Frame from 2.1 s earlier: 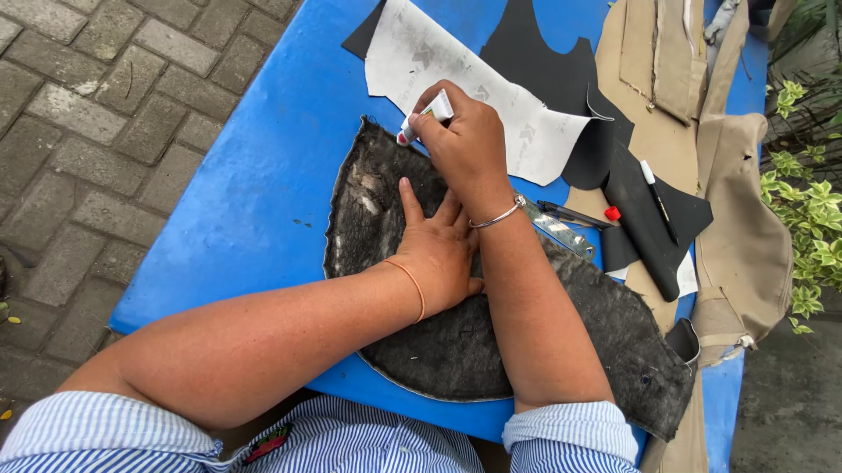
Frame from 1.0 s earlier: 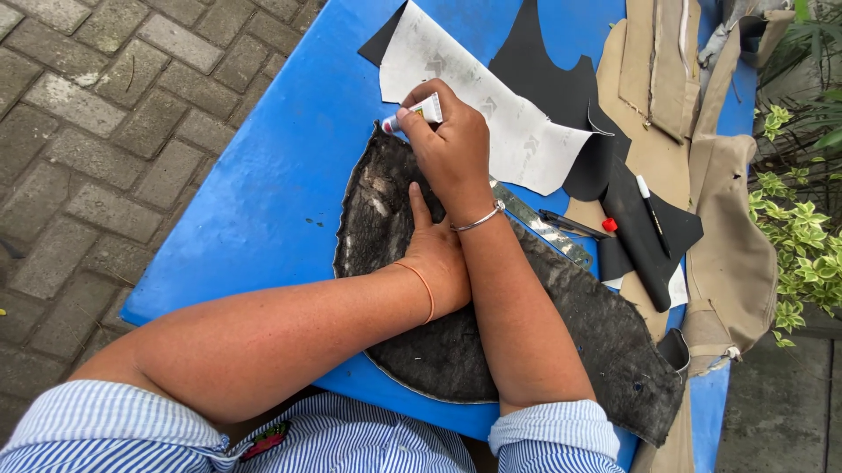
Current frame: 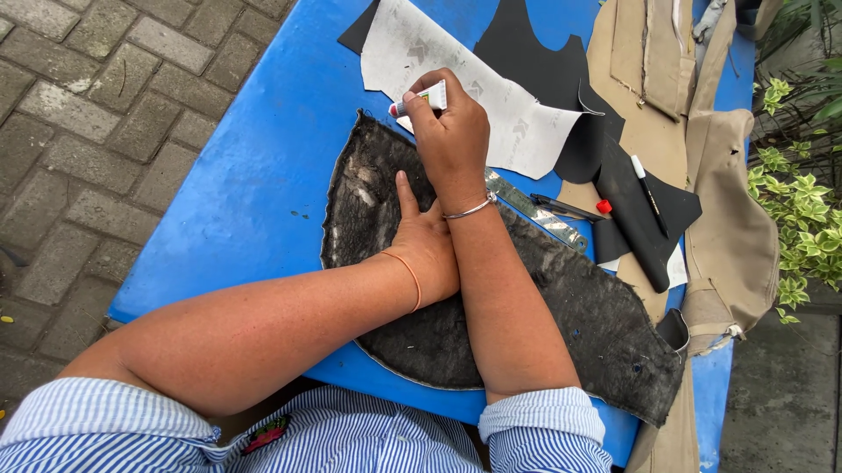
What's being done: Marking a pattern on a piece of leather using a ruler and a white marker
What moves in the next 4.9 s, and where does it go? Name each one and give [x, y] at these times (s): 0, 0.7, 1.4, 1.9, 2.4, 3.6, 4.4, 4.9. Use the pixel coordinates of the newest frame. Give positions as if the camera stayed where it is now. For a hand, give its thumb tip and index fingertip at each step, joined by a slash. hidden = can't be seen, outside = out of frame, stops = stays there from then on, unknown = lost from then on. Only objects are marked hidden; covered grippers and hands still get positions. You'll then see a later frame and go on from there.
small white glue tube: [420, 101] [413, 112] [414, 114] [429, 115] [430, 125] [440, 135] [466, 134] [459, 137]
left hand: [474, 261]/[487, 213] [474, 260]/[482, 211] [477, 262]/[487, 209] [472, 258]/[491, 211] [487, 278]/[486, 208] [485, 268]/[482, 210] [486, 277]/[488, 204] [488, 270]/[488, 200]
right hand: [410, 96]/[411, 98] [408, 115]/[405, 113] [405, 116]/[404, 116] [426, 116]/[419, 115] [421, 128]/[423, 127] [433, 137]/[434, 136] [461, 139]/[457, 137] [450, 140]/[450, 139]

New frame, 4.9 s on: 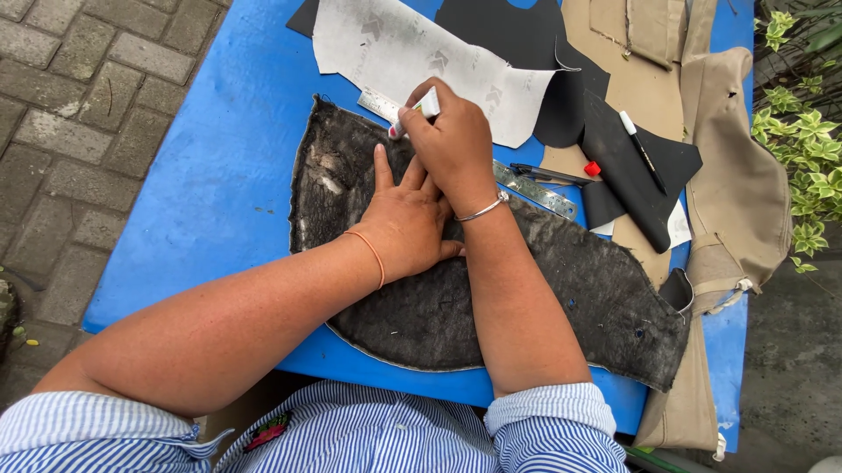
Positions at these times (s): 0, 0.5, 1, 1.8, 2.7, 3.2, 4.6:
small white glue tube: [417, 112] [415, 110] [404, 118] [420, 107] [432, 104] [405, 113] [461, 146]
right hand: [407, 116]/[409, 115] [405, 109]/[407, 110] [395, 120]/[397, 116] [411, 109]/[413, 106] [425, 106]/[425, 105] [392, 113]/[395, 110] [449, 146]/[452, 135]

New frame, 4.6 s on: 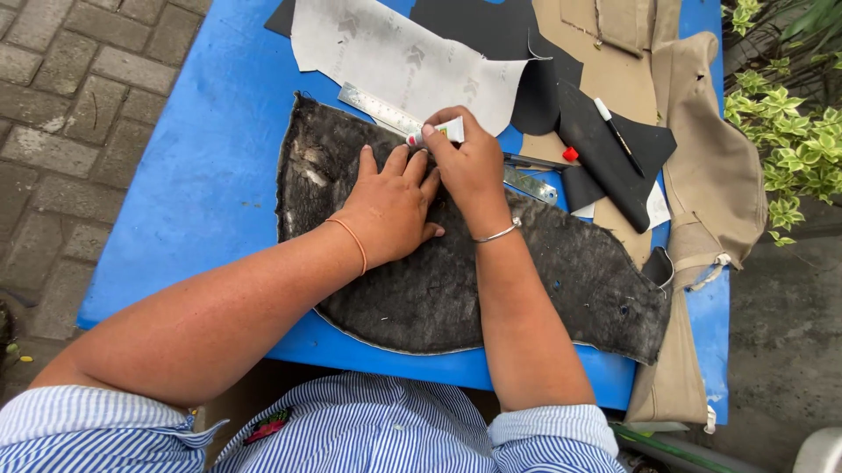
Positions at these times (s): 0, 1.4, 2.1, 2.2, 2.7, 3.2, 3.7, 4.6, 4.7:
small white glue tube: [438, 133] [467, 140] [479, 139] [481, 143] [496, 154] [485, 156] [501, 158] [497, 161] [504, 160]
left hand: [441, 233]/[436, 172] [445, 229]/[436, 164] [447, 230]/[447, 171] [446, 230]/[447, 170] [454, 230]/[450, 163] [451, 230]/[448, 174] [449, 230]/[446, 179] stops
right hand: [427, 133]/[429, 123] [454, 141]/[457, 139] [468, 140]/[471, 144] [471, 146]/[473, 147] [485, 151]/[490, 148] [473, 153]/[477, 149] [492, 156]/[494, 154] [487, 160]/[489, 157] [494, 158]/[497, 155]

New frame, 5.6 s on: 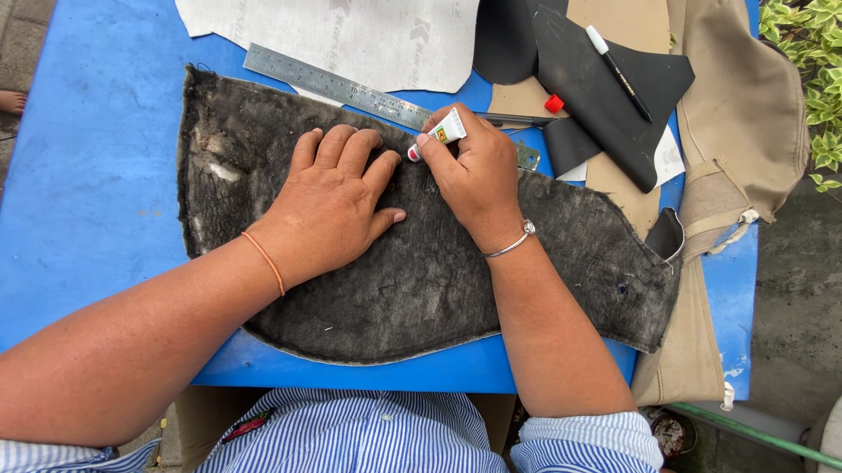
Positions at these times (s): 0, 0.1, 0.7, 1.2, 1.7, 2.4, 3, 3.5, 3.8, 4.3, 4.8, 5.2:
small white glue tube: [439, 134] [445, 131] [440, 132] [443, 132] [438, 134] [460, 126] [470, 124] [471, 127] [494, 131] [493, 146] [505, 138] [510, 142]
left hand: [399, 218]/[389, 163] [399, 218]/[389, 163] [400, 218]/[388, 161] [400, 218]/[389, 162] [400, 219]/[390, 159] [402, 215]/[399, 161] [410, 220]/[408, 161] [411, 219]/[408, 160] [407, 216]/[410, 158] [447, 229]/[450, 173] stops
right hand: [424, 135]/[428, 134] [431, 129]/[434, 127] [427, 134]/[430, 130] [429, 130]/[432, 128] [421, 139]/[426, 135] [445, 131]/[451, 129] [454, 126]/[461, 126] [450, 131]/[456, 125] [477, 139]/[480, 132] [481, 147]/[482, 142] [490, 133]/[493, 130] [497, 142]/[499, 139]

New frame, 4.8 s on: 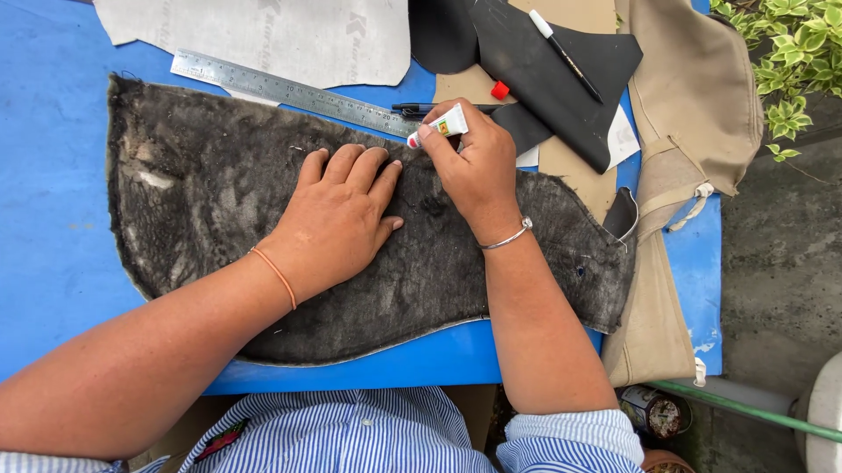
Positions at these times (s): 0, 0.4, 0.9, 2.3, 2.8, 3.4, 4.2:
small white glue tube: [439, 127] [446, 132] [466, 130] [476, 135] [475, 138] [490, 138] [491, 143]
right hand: [424, 124]/[427, 121] [434, 133]/[435, 129] [451, 134]/[456, 131] [460, 137]/[461, 134] [459, 144]/[464, 136] [475, 138]/[481, 139] [482, 144]/[483, 143]

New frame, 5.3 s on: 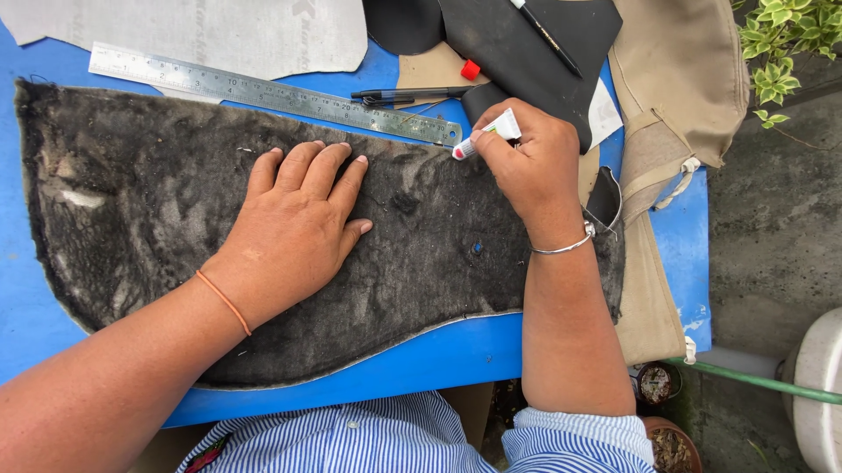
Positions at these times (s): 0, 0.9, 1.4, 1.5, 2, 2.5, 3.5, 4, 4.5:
small white glue tube: [489, 133] [494, 138] [489, 135] [476, 142] [495, 139] [482, 137] [376, 138] [312, 121] [187, 100]
left hand: [368, 226]/[361, 161] [367, 224]/[360, 159] [366, 226]/[360, 159] [366, 225]/[361, 159] [365, 225]/[360, 159] [367, 225]/[360, 160] [292, 179]/[265, 118] [145, 124]/[62, 46] [95, 94]/[49, 35]
right hand: [483, 138]/[477, 139] [485, 145]/[481, 144] [487, 142]/[480, 140] [467, 144]/[464, 144] [491, 146]/[483, 146] [476, 142]/[475, 143] [360, 143]/[370, 130] [311, 131]/[331, 143] [187, 113]/[195, 113]

